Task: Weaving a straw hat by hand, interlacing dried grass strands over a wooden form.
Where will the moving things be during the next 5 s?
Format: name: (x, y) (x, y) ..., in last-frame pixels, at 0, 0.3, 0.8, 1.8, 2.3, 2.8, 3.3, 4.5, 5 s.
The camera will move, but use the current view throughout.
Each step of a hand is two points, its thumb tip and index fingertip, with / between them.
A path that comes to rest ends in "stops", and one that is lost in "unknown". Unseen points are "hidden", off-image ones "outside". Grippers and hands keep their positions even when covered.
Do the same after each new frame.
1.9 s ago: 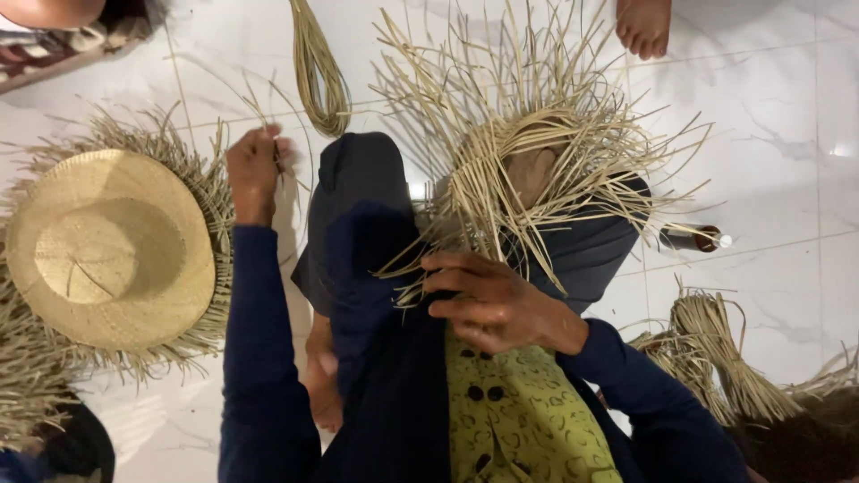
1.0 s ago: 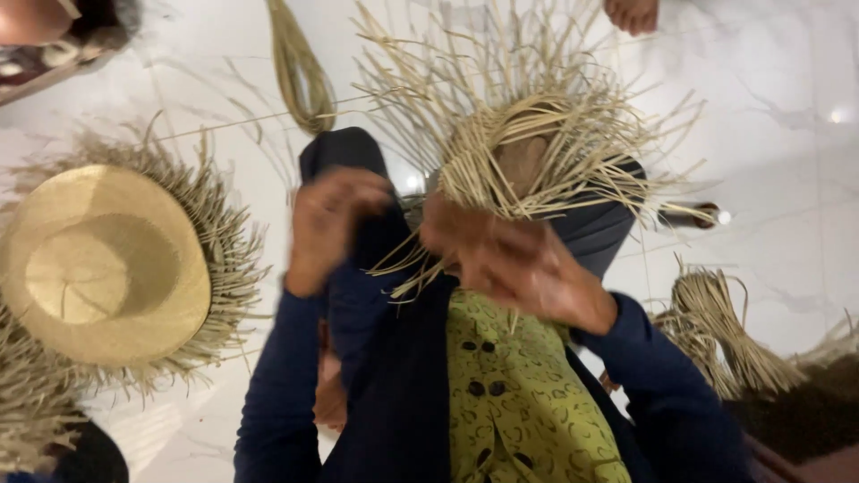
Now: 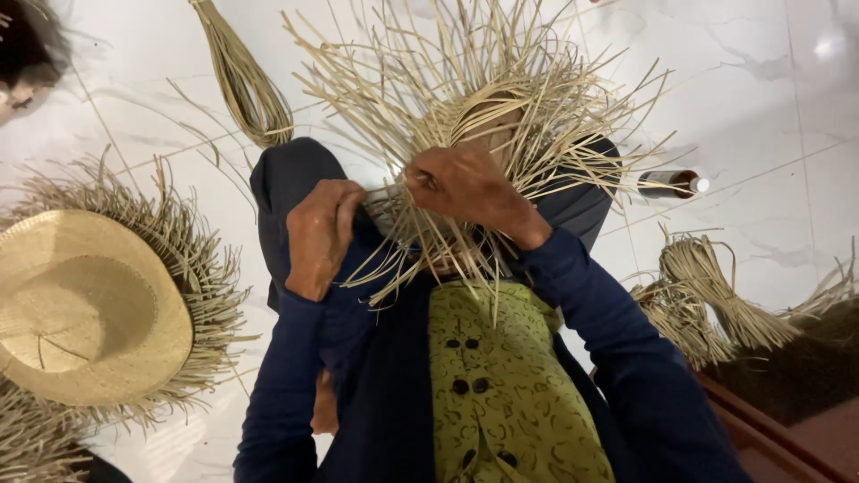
left hand: (361, 190)/(363, 194) (361, 188)/(362, 192) (365, 193)/(358, 177) (404, 171)/(407, 177) (396, 161)/(399, 187) (398, 169)/(401, 171) (394, 170)/(394, 162) (403, 170)/(406, 168) (399, 159)/(395, 177)
right hand: (410, 178)/(421, 182) (409, 165)/(418, 163) (401, 177)/(409, 176) (437, 147)/(441, 144) (436, 210)/(436, 204) (399, 166)/(404, 168) (401, 169)/(404, 161) (404, 167)/(407, 161) (414, 174)/(423, 168)

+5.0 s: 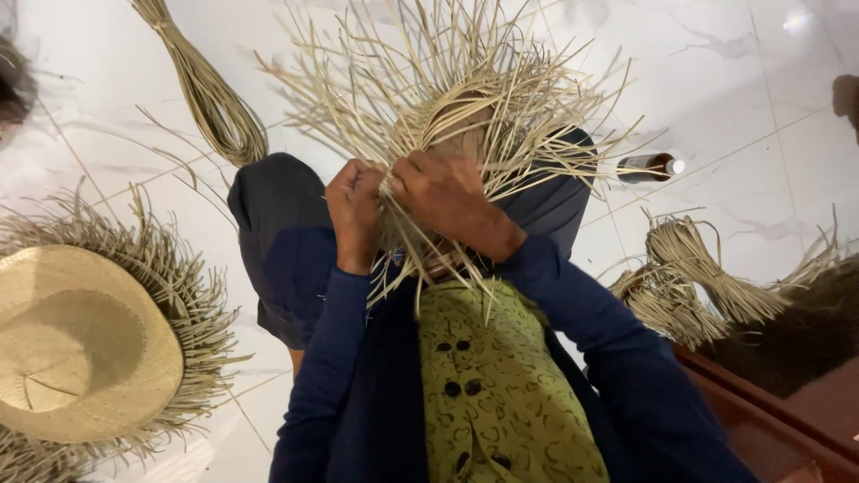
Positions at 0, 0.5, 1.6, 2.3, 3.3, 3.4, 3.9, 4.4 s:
partly woven straw hat on a wooden form: (450, 148) (451, 152) (457, 155) stops
left hand: (376, 166)/(374, 185) (386, 170)/(379, 189) (458, 197)/(460, 205) (270, 222)/(281, 223) (420, 142)/(377, 152) (422, 142)/(397, 173) (420, 152)/(395, 171) (420, 151)/(400, 175)
right hand: (393, 180)/(402, 173) (420, 221)/(420, 213) (466, 194)/(478, 197) (394, 238)/(371, 222) (446, 227)/(418, 196) (448, 228)/(419, 198) (480, 206)/(453, 201) (448, 146)/(453, 148)

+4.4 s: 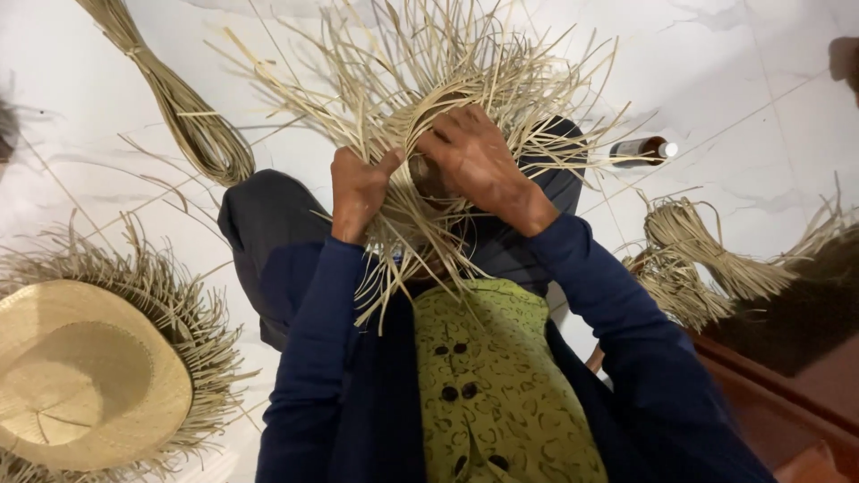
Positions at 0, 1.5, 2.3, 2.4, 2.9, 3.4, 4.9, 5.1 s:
left hand: (396, 153)/(378, 179) (391, 146)/(377, 148) (371, 185)/(361, 181) (370, 192)/(362, 187) (361, 191)/(365, 189) (359, 187)/(362, 186) (356, 185)/(358, 185) (362, 190)/(365, 186)
right hand: (420, 145)/(426, 147) (348, 201)/(346, 213) (333, 263)/(336, 257) (331, 267)/(335, 263) (435, 183)/(423, 177) (429, 184)/(403, 148) (372, 174)/(380, 162) (368, 189)/(376, 188)

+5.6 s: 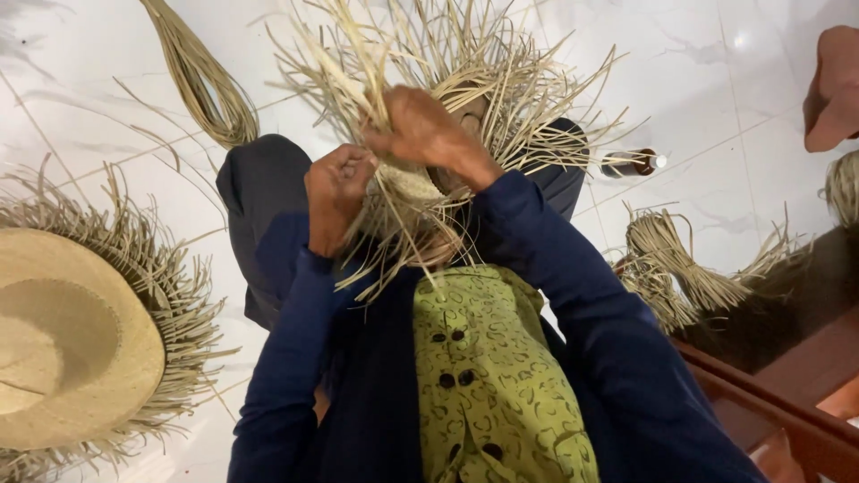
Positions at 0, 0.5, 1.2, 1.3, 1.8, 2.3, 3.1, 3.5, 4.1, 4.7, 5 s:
partly woven straw hat on a wooden form: (440, 137) (446, 140) (442, 142) (441, 142) (445, 141) (451, 139) (450, 139) (448, 137) (455, 139) stops
left hand: (370, 159)/(372, 162) (372, 160)/(377, 162) (374, 164)/(374, 172) (377, 165)/(377, 169) (375, 170)/(377, 161) (385, 165)/(380, 167) (395, 148)/(386, 161) (389, 151)/(376, 170) (405, 144)/(383, 165) (398, 140)/(374, 177) (407, 143)/(383, 178)
right hand: (368, 137)/(381, 120) (387, 156)/(395, 136) (371, 132)/(384, 126) (365, 143)/(374, 132) (373, 131)/(385, 126) (390, 127)/(396, 137) (382, 134)/(390, 144) (390, 146)/(405, 142) (386, 135)/(402, 119) (412, 158)/(420, 143) (404, 139)/(420, 122)

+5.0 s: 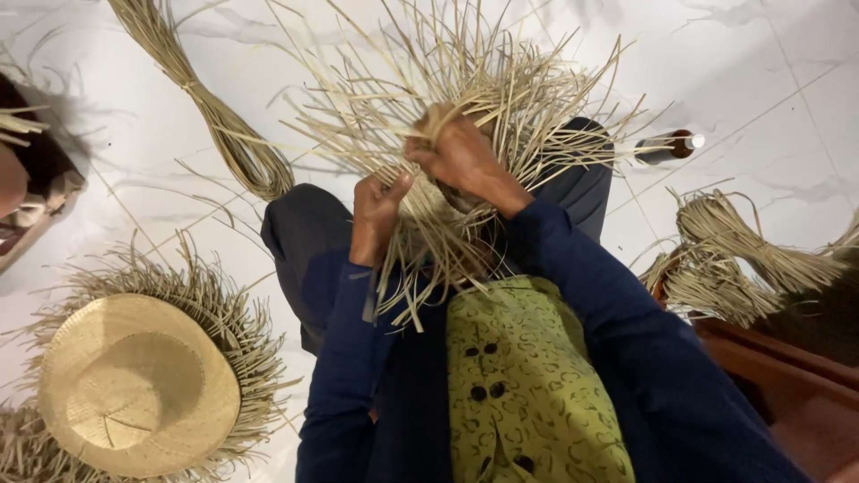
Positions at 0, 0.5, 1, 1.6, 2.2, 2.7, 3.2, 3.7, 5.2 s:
left hand: (406, 172)/(389, 208) (406, 163)/(405, 185) (411, 169)/(396, 197) (406, 172)/(400, 185) (412, 181)/(406, 189) (417, 179)/(412, 188) (419, 173)/(402, 199) (410, 171)/(395, 205) (413, 174)/(408, 189)
right hand: (408, 166)/(420, 147) (405, 177)/(412, 164) (406, 179)/(417, 180) (411, 193)/(418, 192) (425, 185)/(412, 170) (425, 183)/(422, 189) (404, 170)/(409, 161) (406, 166)/(414, 145) (402, 155)/(396, 153)

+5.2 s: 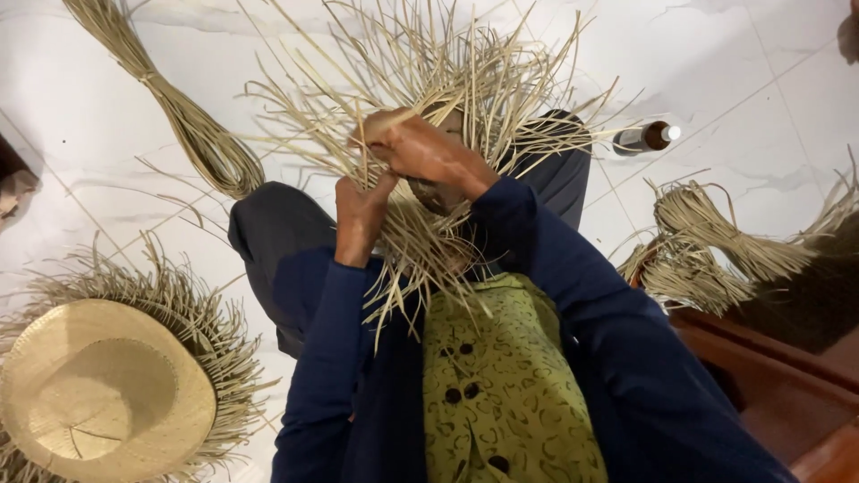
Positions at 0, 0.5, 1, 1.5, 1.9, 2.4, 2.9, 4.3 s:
left hand: (392, 173)/(388, 187) (404, 169)/(359, 180) (402, 170)/(382, 182) (395, 169)/(369, 196) (392, 171)/(377, 197) (389, 162)/(378, 195) (386, 173)/(373, 171) (353, 201)/(359, 208)
right hand: (380, 153)/(373, 151) (418, 183)/(400, 166) (410, 146)/(413, 145) (381, 106)/(384, 107) (375, 145)/(384, 139) (387, 192)/(390, 190) (341, 258)/(354, 260) (379, 192)/(373, 181)

